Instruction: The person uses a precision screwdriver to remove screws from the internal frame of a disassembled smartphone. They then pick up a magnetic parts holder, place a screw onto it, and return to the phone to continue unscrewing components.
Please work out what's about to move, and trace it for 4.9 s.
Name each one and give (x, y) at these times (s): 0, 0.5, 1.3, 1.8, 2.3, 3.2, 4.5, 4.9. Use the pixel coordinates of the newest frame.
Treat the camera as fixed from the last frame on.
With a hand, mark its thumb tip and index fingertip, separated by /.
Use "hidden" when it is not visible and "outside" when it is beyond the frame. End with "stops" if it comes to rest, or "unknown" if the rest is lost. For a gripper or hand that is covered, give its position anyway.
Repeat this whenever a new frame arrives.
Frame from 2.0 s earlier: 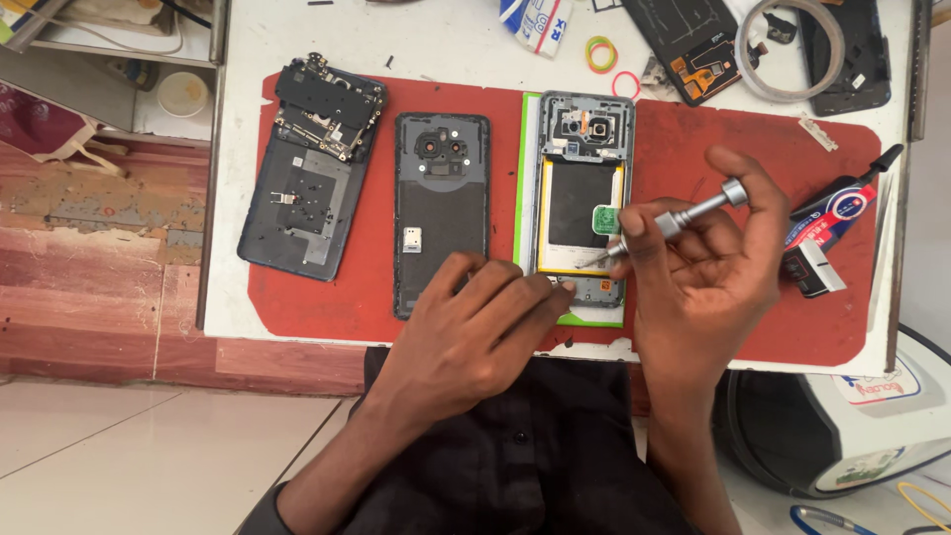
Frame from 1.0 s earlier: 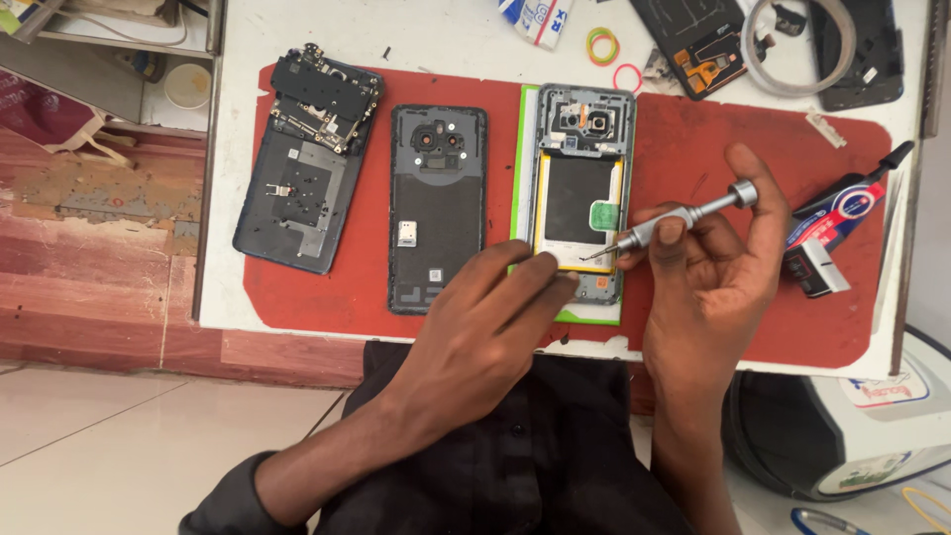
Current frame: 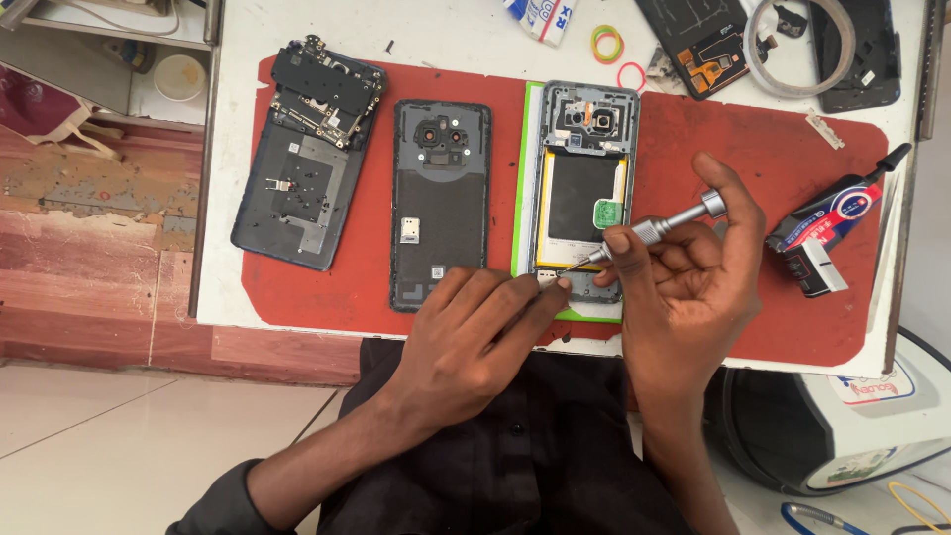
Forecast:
silver precision screwdriver: (648, 233) (599, 268) (604, 266) (591, 275) (603, 272) (627, 260) (681, 269) (643, 280)
left hand: (551, 326)/(561, 285) (547, 326)/(555, 282) (563, 329)/(557, 313) (518, 286)/(527, 276) (524, 278)/(528, 267) (528, 280)/(527, 271) (570, 338)/(568, 280) (559, 329)/(572, 280)
right hand: (610, 228)/(700, 165) (579, 271)/(614, 232) (618, 267)/(630, 222) (618, 274)/(596, 244) (599, 271)/(638, 221) (611, 272)/(697, 203) (667, 276)/(762, 224) (647, 281)/(682, 239)

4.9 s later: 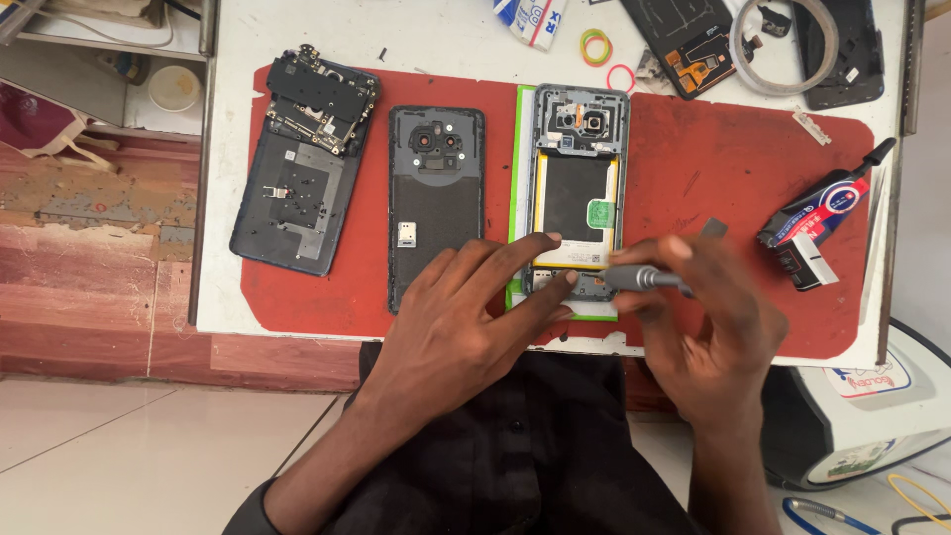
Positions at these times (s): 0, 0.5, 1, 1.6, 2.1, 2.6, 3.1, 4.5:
silver precision screwdriver: (639, 278) (625, 284) (633, 273) (635, 267) (626, 270) (626, 270) (672, 248) (635, 261)
left hand: (557, 329)/(569, 280) (563, 313)/(540, 275) (562, 311)/(540, 272) (562, 312)/(540, 275) (555, 325)/(566, 290) (545, 328)/(565, 288) (546, 314)/(562, 272) (472, 187)/(469, 110)
right hand: (642, 279)/(676, 236) (637, 281)/(656, 257) (623, 287)/(660, 233) (656, 257)/(664, 225) (642, 260)/(645, 233) (619, 267)/(638, 221) (651, 238)/(679, 173) (557, 288)/(597, 225)

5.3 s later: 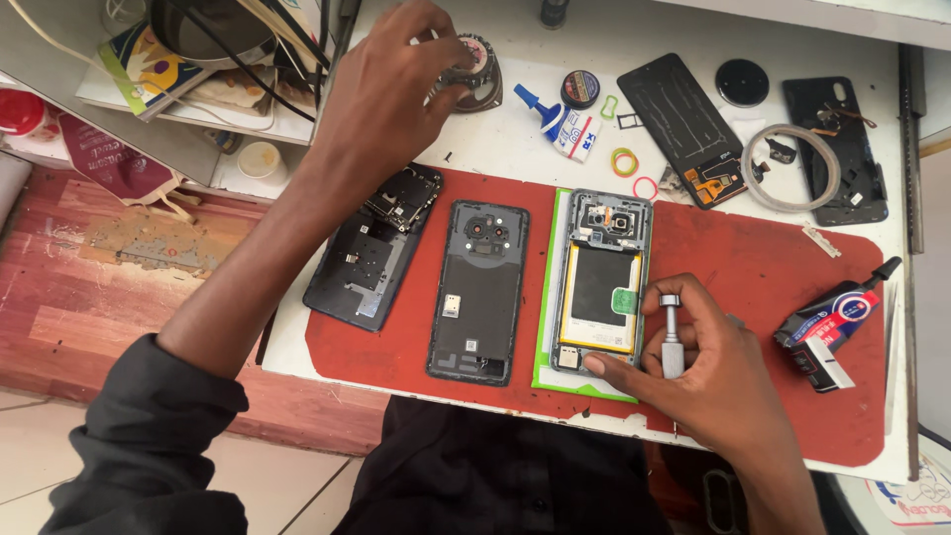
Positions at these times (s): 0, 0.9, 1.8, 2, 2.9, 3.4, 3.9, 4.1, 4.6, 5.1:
silver precision screwdriver: (672, 352) (672, 353) (675, 354) (695, 353) (706, 324) (774, 335) (745, 338) (746, 345) (747, 348) (739, 325)
round speaker magnet covered in screws: (470, 71) (468, 67) (469, 63) (496, 86) (601, 286) (602, 274) (589, 280) (587, 277) (579, 278) (569, 275)
left hand: (460, 93)/(464, 64) (460, 88)/(458, 71) (475, 96)/outside (493, 126)/(503, 15) (583, 337)/(580, 229) (571, 312)/(582, 256) (577, 331)/(584, 294) (576, 329)/(583, 293) (575, 331)/(583, 301) (562, 306)/(565, 273)
right hand: (594, 365)/(643, 314) (599, 359)/(642, 311) (606, 357)/(644, 311) (648, 337)/(661, 295) (648, 328)/(657, 302) (668, 316)/(706, 296) (615, 310)/(664, 289) (620, 310)/(661, 294) (607, 305)/(659, 295) (619, 308)/(660, 307)

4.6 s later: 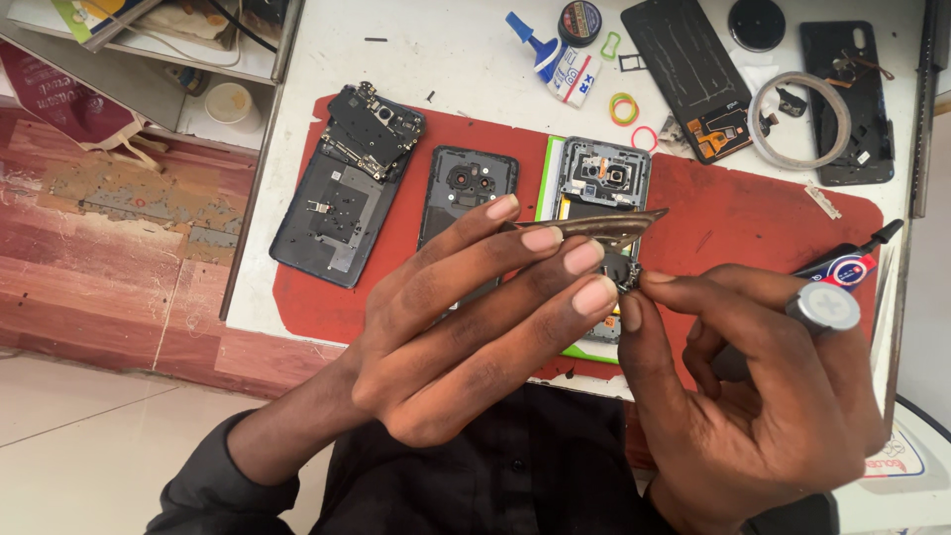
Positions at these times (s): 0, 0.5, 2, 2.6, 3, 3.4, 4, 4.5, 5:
silver precision screwdriver: (777, 337) (767, 309) (777, 274) (739, 228) (717, 217) (653, 235) (554, 227) (782, 269) (782, 289)
round speaker magnet covered in screws: (597, 256) (585, 251) (577, 248) (574, 241) (575, 241) (444, 157) (431, 159) (517, 217) (564, 260)
left hand: (583, 312)/(597, 280) (570, 283)/(578, 247) (577, 288)/(588, 259) (570, 254)/(577, 228) (577, 267)/(576, 235) (470, 206)/(405, 130) (448, 202)/(388, 125) (515, 259)/(488, 212) (539, 308)/(553, 278)
right hand: (619, 282)/(680, 273) (630, 284)/(677, 286) (631, 271)/(658, 258) (633, 239)/(649, 241) (659, 249)/(652, 247) (563, 272)/(579, 270) (494, 274)/(502, 244) (645, 260)/(674, 245) (615, 275)/(663, 255)

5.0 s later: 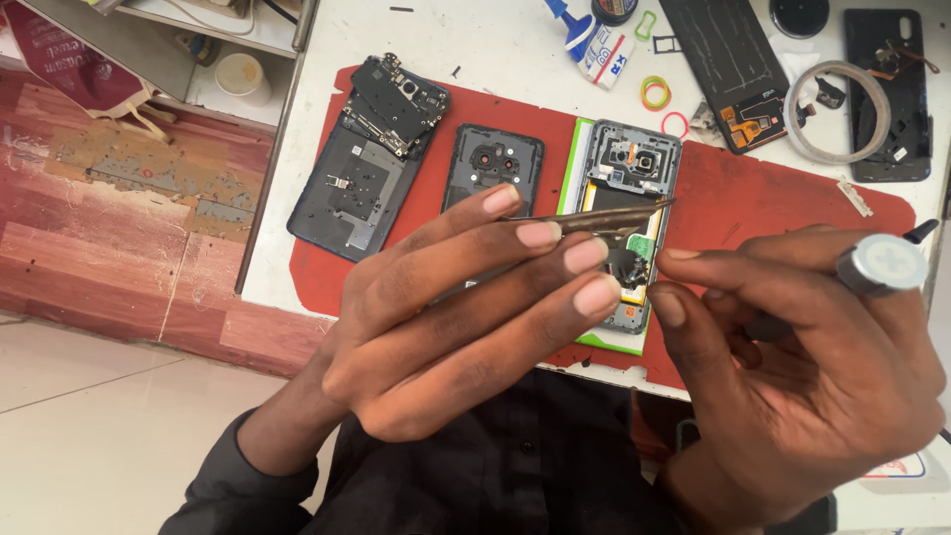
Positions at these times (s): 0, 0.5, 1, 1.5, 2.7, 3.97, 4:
silver precision screwdriver: (832, 290) (814, 276) (753, 224) (764, 220) (742, 227) (720, 235) (720, 236)
round speaker magnet covered in screws: (606, 250) (599, 227) (596, 230) (600, 227) (585, 252) (574, 243) (574, 243)
left hand: (574, 298)/(597, 268) (585, 268)/(603, 247) (585, 258)/(619, 227) (579, 254)/(620, 223) (568, 301)/(570, 187) (568, 292)/(562, 184) (569, 291)/(562, 184)
right hand: (650, 267)/(704, 249) (639, 269)/(678, 243) (635, 253)/(665, 228) (654, 258)/(688, 236) (663, 275)/(682, 260) (638, 258)/(660, 258) (639, 259)/(661, 258)

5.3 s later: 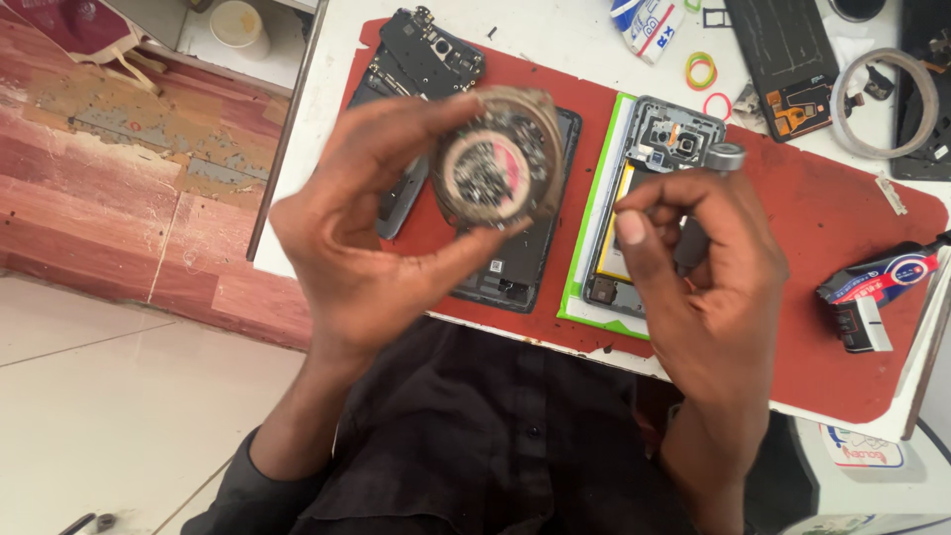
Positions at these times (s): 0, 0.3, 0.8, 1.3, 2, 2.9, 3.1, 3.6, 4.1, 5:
silver precision screwdriver: (704, 215) (784, 241) (819, 264) (815, 275) (816, 272) (792, 250) (799, 255) (803, 267) (810, 261) (814, 239)
round speaker magnet covered in screws: (495, 163) (584, 241) (616, 259) (616, 252) (620, 226) (617, 238) (620, 238) (629, 253) (629, 246) (613, 253)
left hand: (506, 218)/(455, 105) (565, 298)/(543, 175) (593, 321)/(577, 200) (600, 307)/(592, 204) (610, 251)/(635, 224) (618, 256)/(640, 230) (616, 261)/(643, 239) (629, 311)/(658, 275) (630, 294)/(651, 258) (610, 300)/(625, 181)
right hand: (619, 215)/(631, 213) (675, 238)/(691, 243) (682, 250)/(711, 240) (681, 261)/(713, 249) (649, 250)/(714, 228) (651, 249)/(691, 221) (652, 253)/(700, 224) (664, 266)/(701, 236) (665, 261)/(708, 246) (733, 268)/(738, 269)

